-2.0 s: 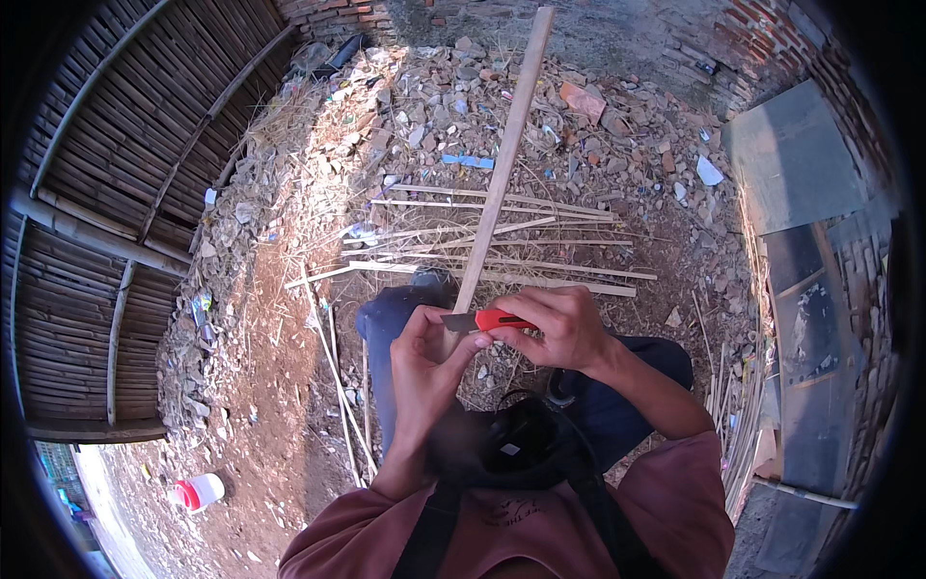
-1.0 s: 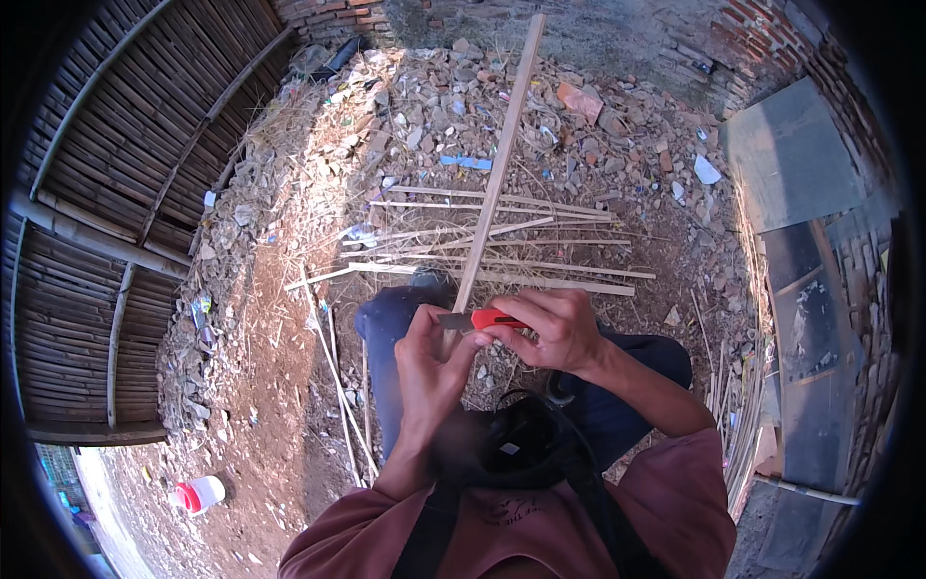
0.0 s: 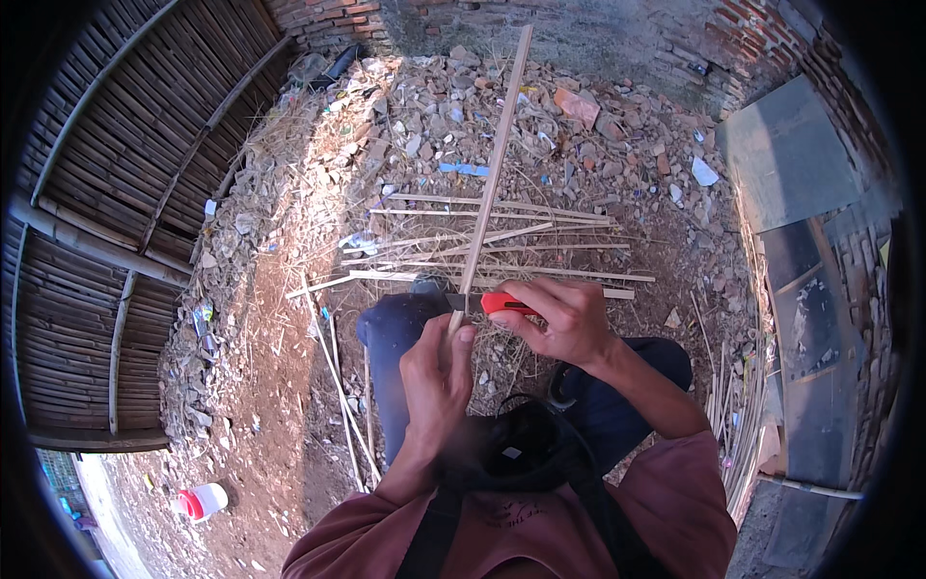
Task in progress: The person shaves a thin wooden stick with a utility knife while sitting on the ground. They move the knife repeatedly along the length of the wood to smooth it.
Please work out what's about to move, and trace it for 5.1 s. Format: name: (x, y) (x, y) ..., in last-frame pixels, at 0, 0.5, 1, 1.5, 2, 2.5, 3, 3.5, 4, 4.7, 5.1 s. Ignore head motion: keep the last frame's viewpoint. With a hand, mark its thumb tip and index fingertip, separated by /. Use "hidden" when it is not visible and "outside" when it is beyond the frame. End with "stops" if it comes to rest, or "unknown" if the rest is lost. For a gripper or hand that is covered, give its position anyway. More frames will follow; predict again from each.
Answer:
thin flat wooden stick: (485, 211) (485, 234) (492, 251) (497, 268) (483, 273) (489, 261) (494, 252) (479, 227) (477, 220) (480, 229) (482, 236)
red utility knife: (501, 303) (514, 282) (540, 240) (568, 195) (605, 180) (559, 236) (527, 282) (486, 324) (485, 319) (492, 304) (499, 292)
left hand: (468, 326)/(461, 320) (462, 338)/(462, 334) (459, 357)/(457, 354) (456, 377)/(455, 379) (442, 372)/(444, 378) (447, 336)/(476, 362) (455, 333)/(485, 350) (483, 345)/(475, 316) (478, 332)/(469, 321) (460, 331)/(455, 310) (460, 341)/(459, 320)
right hand: (494, 317)/(505, 291) (506, 298)/(519, 271) (531, 252)/(540, 231) (559, 200)/(565, 185) (604, 182)/(608, 188) (566, 237)/(547, 249) (524, 292)/(522, 280) (483, 339)/(495, 318) (485, 334)/(492, 309) (488, 321)/(503, 297) (493, 308)/(506, 282)

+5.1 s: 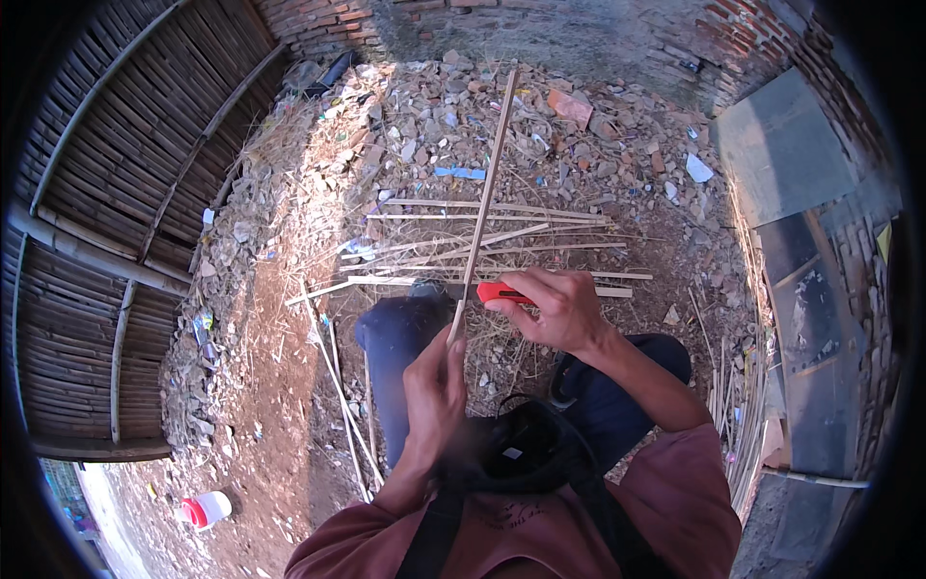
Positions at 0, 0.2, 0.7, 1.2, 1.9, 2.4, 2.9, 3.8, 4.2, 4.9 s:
thin flat wooden stick: (477, 236) (476, 242) (491, 254) (489, 276) (463, 289) (483, 284) (536, 290) (531, 301) (473, 264) (488, 235)
red utility knife: (496, 291) (495, 293) (535, 224) (552, 186) (604, 211) (611, 185) (607, 203) (612, 203) (549, 240) (489, 330)
left hand: (458, 340)/(457, 320) (455, 342)/(453, 323) (458, 363)/(456, 344) (456, 380)/(455, 363) (437, 392)/(440, 378) (459, 370)/(482, 366) (490, 376)/(501, 369) (485, 378)/(506, 378) (460, 349)/(461, 334) (492, 352)/(460, 321)
right hand: (490, 307)/(503, 281) (489, 309)/(500, 284) (526, 236)/(536, 221) (545, 191)/(551, 182) (599, 195)/(615, 204) (601, 181)/(577, 184) (598, 195)/(567, 187) (608, 189)/(572, 181) (558, 238)/(536, 247) (488, 346)/(495, 322)

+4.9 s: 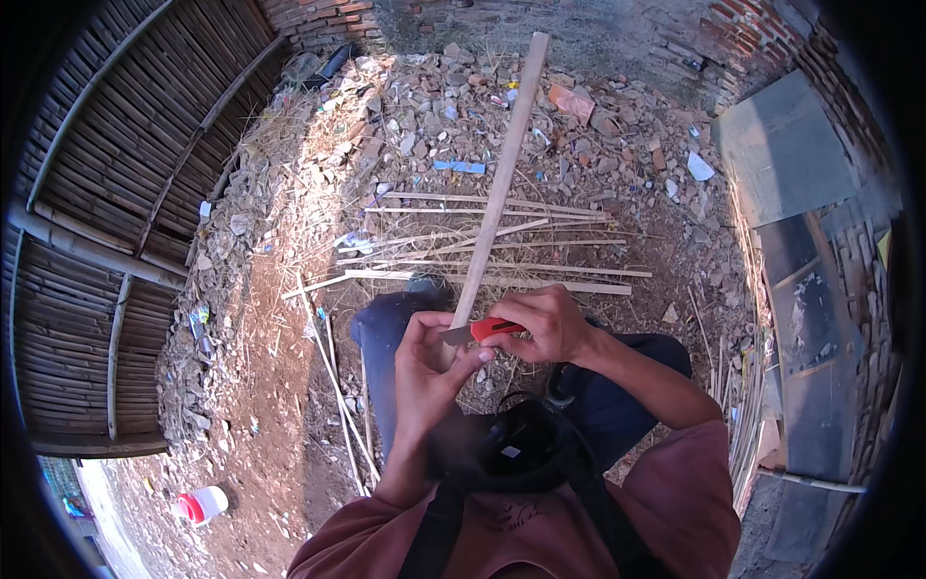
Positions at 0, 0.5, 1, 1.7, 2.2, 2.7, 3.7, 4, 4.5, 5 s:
thin flat wooden stick: (488, 232) (486, 232) (481, 232) (475, 227) (476, 223) (480, 219) (476, 225) (477, 229) (481, 291) (471, 233)
red utility knife: (488, 329) (485, 331) (485, 332) (481, 328) (487, 313) (496, 290) (485, 312) (487, 303) (598, 176) (478, 330)
left hand: (491, 352)/(459, 320) (485, 345)/(455, 325) (484, 350)/(454, 323) (485, 337)/(451, 323) (485, 325)/(448, 324) (482, 316)/(453, 320) (479, 323)/(469, 329) (476, 317)/(463, 323) (453, 346)/(460, 351) (483, 350)/(464, 321)
right hand: (486, 346)/(494, 321) (481, 346)/(493, 321) (480, 346)/(491, 322) (480, 339)/(491, 319) (486, 326)/(497, 301) (491, 305)/(504, 281) (482, 326)/(494, 306) (484, 317)/(499, 293) (591, 180)/(595, 176) (480, 343)/(481, 320)

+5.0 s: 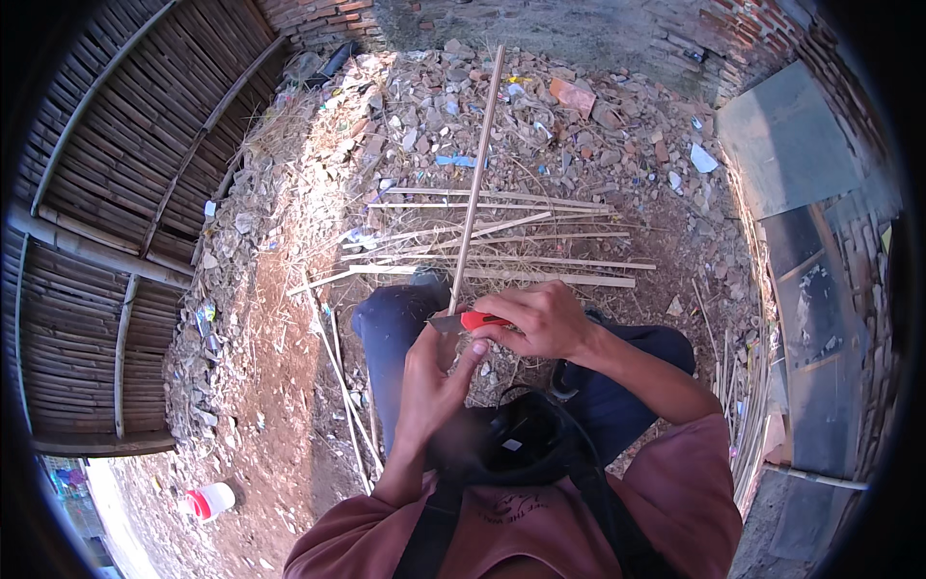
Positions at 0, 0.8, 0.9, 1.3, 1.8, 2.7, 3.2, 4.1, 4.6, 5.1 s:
thin flat wooden stick: (469, 224) (475, 223) (474, 223) (472, 223) (470, 218) (482, 241) (482, 260) (480, 290) (527, 281) (526, 280)
red utility knife: (477, 320) (482, 317) (482, 318) (482, 315) (485, 305) (529, 229) (551, 165) (606, 156) (614, 170) (607, 177)
left hand: (482, 340)/(464, 311) (483, 333)/(468, 323) (484, 335)/(469, 329) (482, 329)/(463, 327) (484, 321)/(466, 321) (473, 330)/(461, 350) (463, 347)/(454, 366) (456, 326)/(457, 365) (528, 296)/(541, 302) (527, 296)/(543, 291)
right hand: (479, 333)/(480, 310) (479, 329)/(484, 310) (479, 330)/(482, 309) (478, 325)/(486, 308) (480, 316)/(487, 297) (521, 238)/(530, 221) (540, 171)/(546, 161) (593, 150)/(565, 147) (589, 162)/(567, 154) (583, 181)/(573, 179)

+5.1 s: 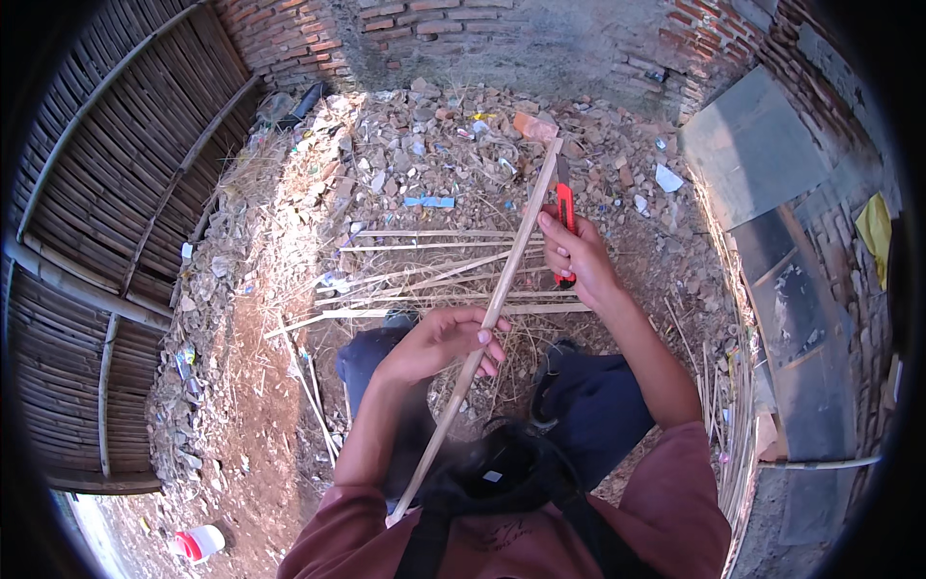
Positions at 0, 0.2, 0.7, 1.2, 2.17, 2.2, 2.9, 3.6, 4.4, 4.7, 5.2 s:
thin flat wooden stick: (491, 318) (488, 315) (489, 314) (456, 316) (439, 320) (439, 320) (454, 326) (479, 336) (447, 319) stops
red utility knife: (566, 211) (560, 214) (557, 219) (492, 279) (473, 293) (473, 292) (513, 218) (594, 156) (483, 279) (469, 294) (469, 294)
left hand: (492, 334)/(508, 327) (491, 334)/(508, 323) (490, 337)/(502, 321) (462, 306)/(478, 304) (480, 310)/(472, 310) (480, 310)/(472, 311) (495, 316)/(458, 335) (513, 340)/(481, 354) (487, 325)/(468, 300) (477, 315)/(462, 306) (468, 308)/(459, 298)
right hand: (541, 217)/(532, 216) (536, 220)/(527, 217) (524, 233)/(523, 233) (487, 292)/(492, 271) (472, 304)/(474, 283) (471, 304)/(473, 283) (504, 227)/(512, 219) (588, 159)/(587, 164) (481, 288)/(486, 275) (472, 306)/(475, 292) (472, 304)/(472, 289)

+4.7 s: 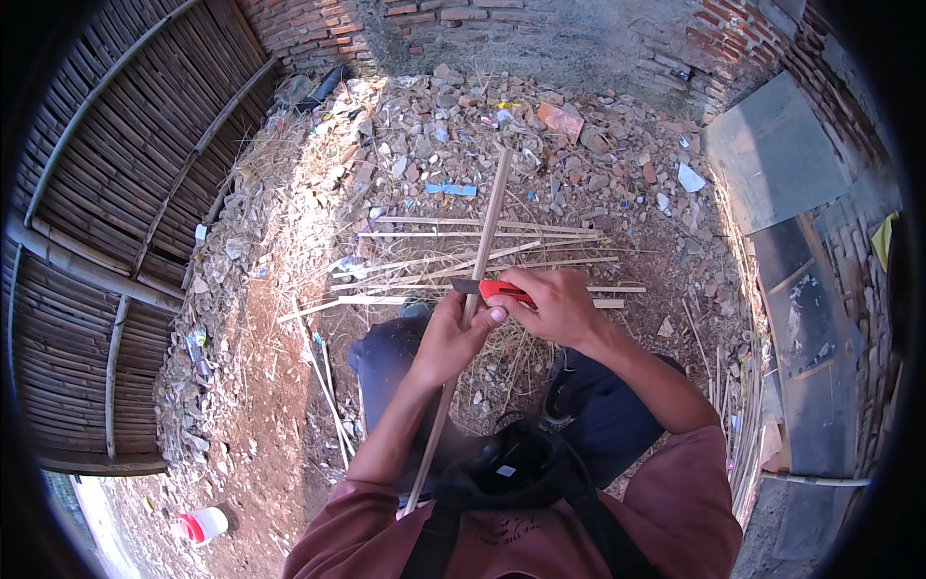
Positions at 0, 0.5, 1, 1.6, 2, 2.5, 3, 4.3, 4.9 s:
red utility knife: (496, 289) (496, 289) (495, 287) (496, 275) (502, 263) (530, 218) (601, 175) (525, 254) (524, 263)
left hand: (503, 312)/(487, 301) (494, 303)/(485, 293) (491, 297)/(479, 291) (487, 293)/(472, 296) (483, 293)/(471, 301) (489, 301)/(474, 307) (500, 303)/(498, 315) (468, 286)/(490, 290) (470, 288)/(489, 288)
right hand: (499, 302)/(502, 288) (498, 301)/(499, 284) (495, 300)/(508, 284) (494, 285)/(509, 269) (499, 276)/(510, 258) (527, 226)/(537, 214) (603, 178)/(597, 180) (527, 258)/(510, 256) (509, 278)/(508, 241)

